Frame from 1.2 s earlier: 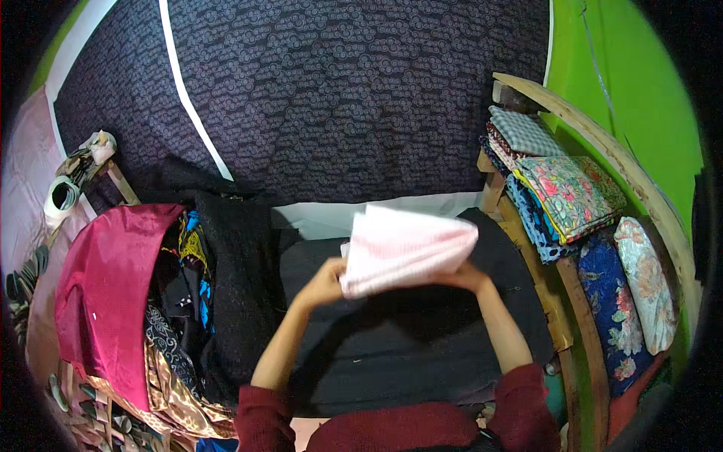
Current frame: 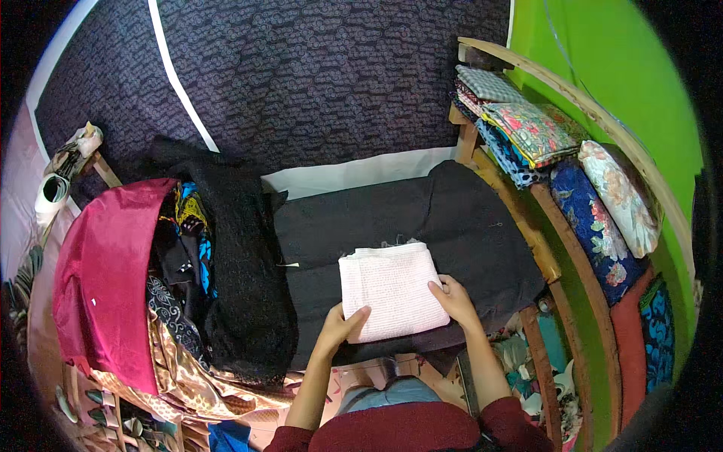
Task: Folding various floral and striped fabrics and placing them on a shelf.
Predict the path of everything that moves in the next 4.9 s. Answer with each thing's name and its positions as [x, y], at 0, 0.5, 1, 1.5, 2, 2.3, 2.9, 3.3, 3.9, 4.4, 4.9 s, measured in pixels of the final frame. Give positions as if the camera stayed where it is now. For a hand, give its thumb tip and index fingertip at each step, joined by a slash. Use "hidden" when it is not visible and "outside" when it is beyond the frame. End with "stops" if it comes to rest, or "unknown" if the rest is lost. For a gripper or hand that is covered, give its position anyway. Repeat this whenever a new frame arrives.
folded pink striped fabric: [392, 292] [388, 285] [390, 284] [387, 283] [387, 283] [388, 283] [391, 281] [406, 250] [506, 120] [511, 106] [530, 121]
left hand: [366, 307]/[364, 304] [353, 280]/[350, 285] [392, 293]/[371, 261] [392, 294]/[372, 261] [375, 290]/[369, 268] [357, 289]/[350, 276] [358, 279]/[352, 284] [364, 251]/[371, 246] [468, 95]/[477, 103] [480, 73]/[491, 82] [501, 89]/[502, 91]
right hand: [429, 284]/[431, 281] [422, 267]/[432, 262] [426, 265]/[434, 263] [391, 278]/[387, 256] [398, 281]/[403, 259] [427, 270]/[428, 258] [422, 268]/[423, 265] [449, 248]/[450, 234] [542, 119]/[531, 120] [552, 112]/[548, 112] [566, 128]/[575, 139]

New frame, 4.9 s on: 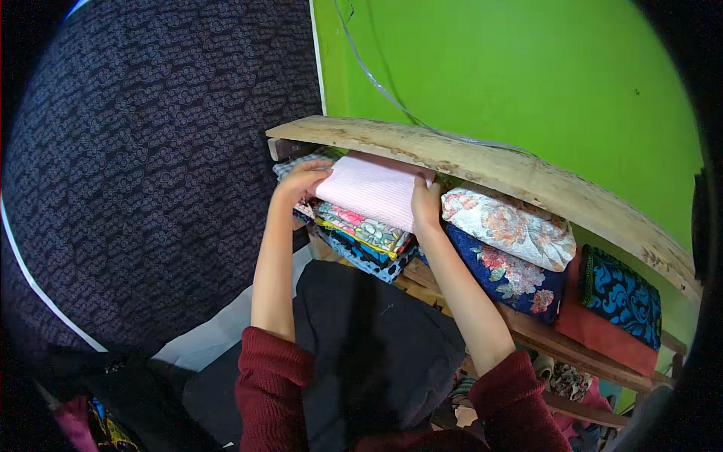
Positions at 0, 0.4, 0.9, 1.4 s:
left hand: [329, 171]/[332, 170] [336, 177]/[343, 174] [355, 186]/[340, 173] [377, 211]/[348, 189]
right hand: [415, 176]/[428, 177] [408, 197]/[428, 182] [366, 190]/[360, 175] [355, 189]/[368, 175]

